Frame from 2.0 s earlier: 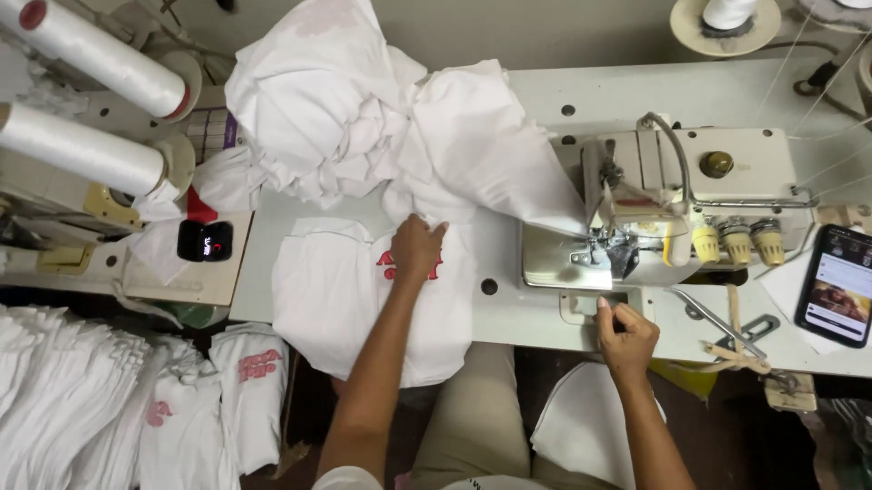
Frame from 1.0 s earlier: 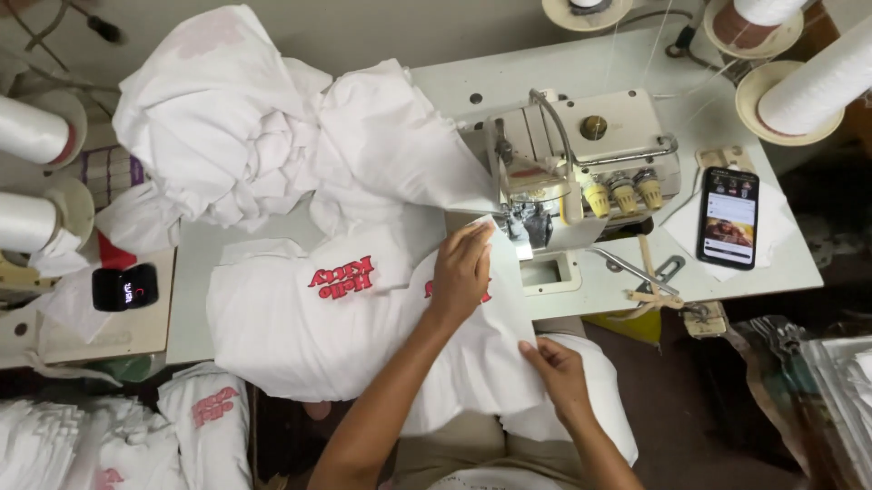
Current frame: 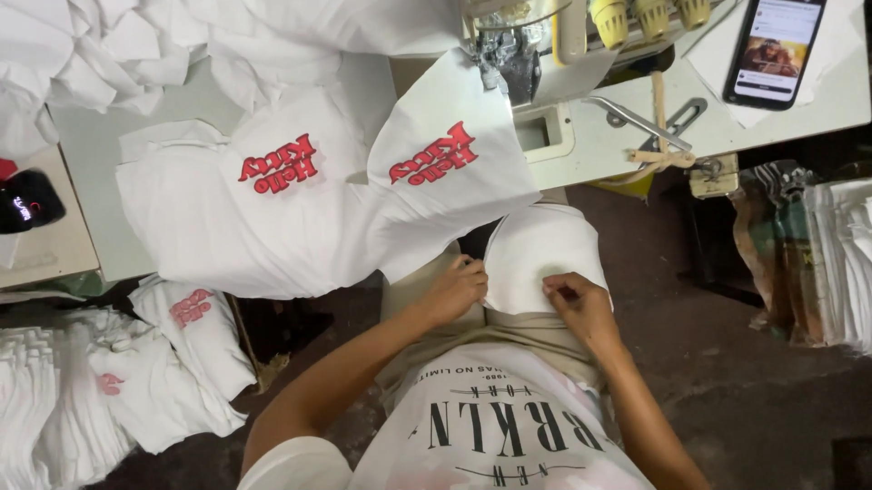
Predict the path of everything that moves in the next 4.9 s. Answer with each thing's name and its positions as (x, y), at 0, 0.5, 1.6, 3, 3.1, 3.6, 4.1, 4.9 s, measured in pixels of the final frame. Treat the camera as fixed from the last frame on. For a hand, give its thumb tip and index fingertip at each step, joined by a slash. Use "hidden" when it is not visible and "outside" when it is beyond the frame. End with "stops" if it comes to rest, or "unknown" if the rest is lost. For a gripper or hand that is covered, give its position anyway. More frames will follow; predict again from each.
white Hello Kitty printed fabric panel: (413, 191) (413, 191) (413, 191) (409, 231) (412, 254) (489, 278) (420, 306) (412, 188)
plain white fabric panel: (542, 259) (543, 256) (567, 254) (443, 230) (441, 266) (503, 322) (426, 365) (428, 175)
left hand: (489, 298)/(479, 297) (483, 291)/(479, 289) (558, 213)/(553, 213) (406, 185)/(409, 183) (351, 235)/(354, 236) (308, 229)/(303, 216) (107, 264)/(129, 263) (505, 120)/(497, 82)
right hand: (548, 292)/(544, 282) (539, 296)/(534, 288) (611, 277)/(609, 268) (525, 230)/(523, 220) (537, 269)/(537, 260) (643, 328)/(646, 326) (577, 406)/(610, 388) (535, 152)/(535, 146)

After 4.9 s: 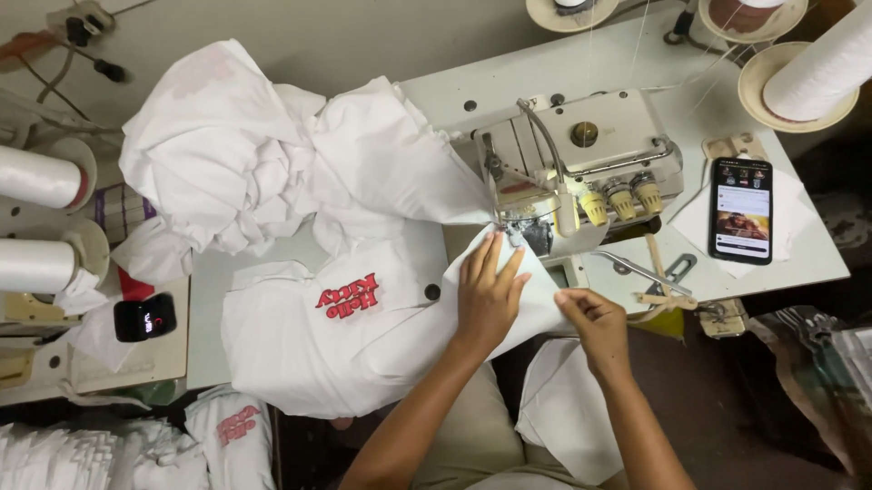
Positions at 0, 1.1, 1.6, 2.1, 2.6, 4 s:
white Hello Kitty printed fabric panel: (456, 320) (429, 292) (439, 241) (418, 230) (392, 175) (405, 193)
plain white fabric panel: (470, 310) (437, 286) (445, 237) (423, 225) (394, 174) (408, 194)
white Hello Kitty printed fabric panel: (320, 329) (320, 329) (320, 329) (320, 329) (320, 329) (418, 347)
sewn white fabric piece: (388, 157) (388, 157) (388, 157) (388, 157) (354, 126) (346, 125)
left hand: (528, 273)/(522, 248) (502, 263)/(482, 227) (467, 183)/(445, 154) (423, 241)/(413, 237) (339, 162)/(305, 134) (482, 275)/(482, 274)
right hand: (554, 296)/(555, 291) (531, 331)/(530, 333) (522, 261)/(526, 286) (593, 322)/(600, 351) (535, 343)/(548, 374) (492, 366)/(492, 356)

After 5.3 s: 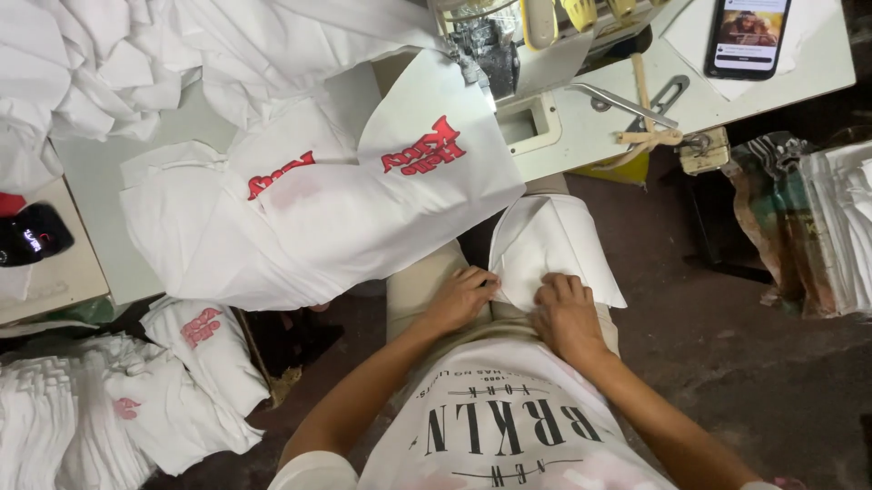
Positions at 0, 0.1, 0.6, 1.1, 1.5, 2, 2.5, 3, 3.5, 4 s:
white Hello Kitty printed fabric panel: (381, 197) (381, 197) (381, 197) (381, 197) (381, 197) (381, 197) (381, 197) (383, 204) (396, 218) (360, 292)
plain white fabric panel: (548, 249) (547, 251) (553, 255) (556, 249) (561, 255) (564, 261) (564, 307) (423, 245) (409, 236) (315, 466)
left hand: (491, 294)/(498, 291) (491, 293)/(496, 294) (493, 293)/(485, 295) (494, 275)/(505, 271) (493, 278)/(502, 281) (560, 248)/(560, 236) (448, 244)/(461, 241) (420, 70)/(410, 69) (386, 142)/(388, 141) (150, 306)/(169, 308)
right hand: (538, 316)/(541, 304) (544, 312)/(548, 311) (611, 277)/(613, 267) (570, 282)/(560, 269) (533, 306)/(527, 293) (543, 281)/(571, 271) (626, 309)/(615, 295) (501, 196)/(505, 189) (496, 237)/(491, 227) (516, 323)/(530, 320)

